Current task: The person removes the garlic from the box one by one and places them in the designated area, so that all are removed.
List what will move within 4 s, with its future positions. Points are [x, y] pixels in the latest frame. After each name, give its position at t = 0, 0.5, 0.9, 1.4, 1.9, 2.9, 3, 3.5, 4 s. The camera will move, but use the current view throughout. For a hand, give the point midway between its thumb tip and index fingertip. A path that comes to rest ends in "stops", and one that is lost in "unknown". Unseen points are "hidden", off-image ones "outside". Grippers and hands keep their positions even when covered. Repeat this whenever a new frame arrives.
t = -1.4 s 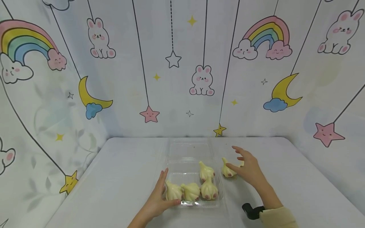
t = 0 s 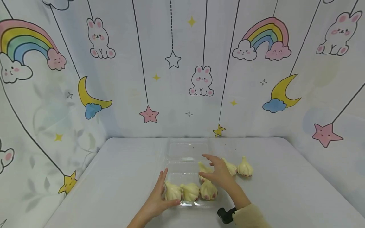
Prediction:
garlic bulb: [205, 172] [205, 172] [203, 170] [201, 170] [203, 166] [220, 157] [222, 156] [234, 156] [245, 156]
right hand: [202, 165] [200, 168] [199, 171] [200, 170] [201, 164] [220, 155] [222, 154] [235, 154] [246, 153]

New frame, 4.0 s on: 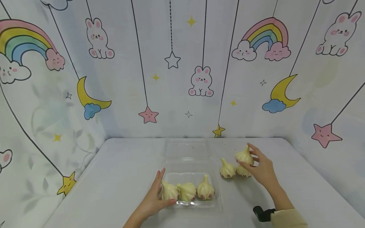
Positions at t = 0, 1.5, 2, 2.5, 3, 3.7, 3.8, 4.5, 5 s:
garlic bulb: [245, 157] [262, 164] [261, 166] [262, 168] [260, 168] [265, 175] [265, 175] [261, 171] [262, 171]
right hand: [246, 153] [263, 160] [262, 163] [262, 164] [261, 164] [266, 164] [267, 165] [264, 166] [267, 164]

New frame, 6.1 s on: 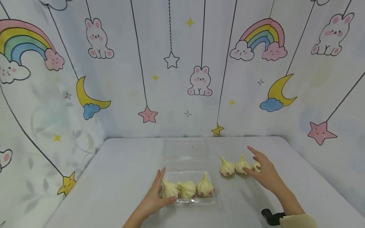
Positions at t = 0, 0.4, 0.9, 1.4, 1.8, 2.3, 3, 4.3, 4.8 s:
right hand: [248, 158] [236, 160] [222, 161] [212, 162] [205, 162] [196, 165] [179, 172] [167, 185] [166, 186]

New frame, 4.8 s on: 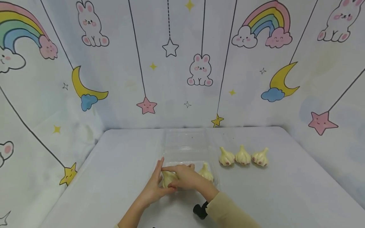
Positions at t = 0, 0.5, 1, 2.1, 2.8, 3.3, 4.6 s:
garlic bulb: [169, 179] [169, 177] [169, 169] [181, 158] [199, 155] [212, 156] [231, 162]
right hand: [166, 178] [166, 177] [166, 168] [180, 157] [199, 154] [212, 154] [233, 161]

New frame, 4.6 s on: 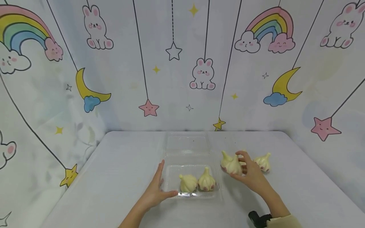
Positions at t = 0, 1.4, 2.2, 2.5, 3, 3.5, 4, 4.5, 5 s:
garlic bulb: [233, 166] [234, 174] stops
right hand: [235, 165] [236, 173] [236, 169] [238, 168] [229, 166] [215, 168] [205, 170] [199, 170] [191, 173]

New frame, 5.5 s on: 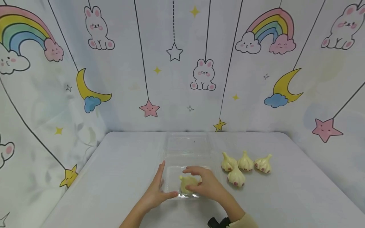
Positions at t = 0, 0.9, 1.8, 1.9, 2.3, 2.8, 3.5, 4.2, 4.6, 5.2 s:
garlic bulb: [188, 184] [186, 182] [183, 181] [183, 181] [183, 178] [189, 174] [201, 169] [218, 165] [229, 166] [244, 166]
right hand: [186, 181] [181, 183] [180, 181] [180, 181] [181, 177] [187, 173] [202, 169] [221, 163] [231, 164] [246, 163]

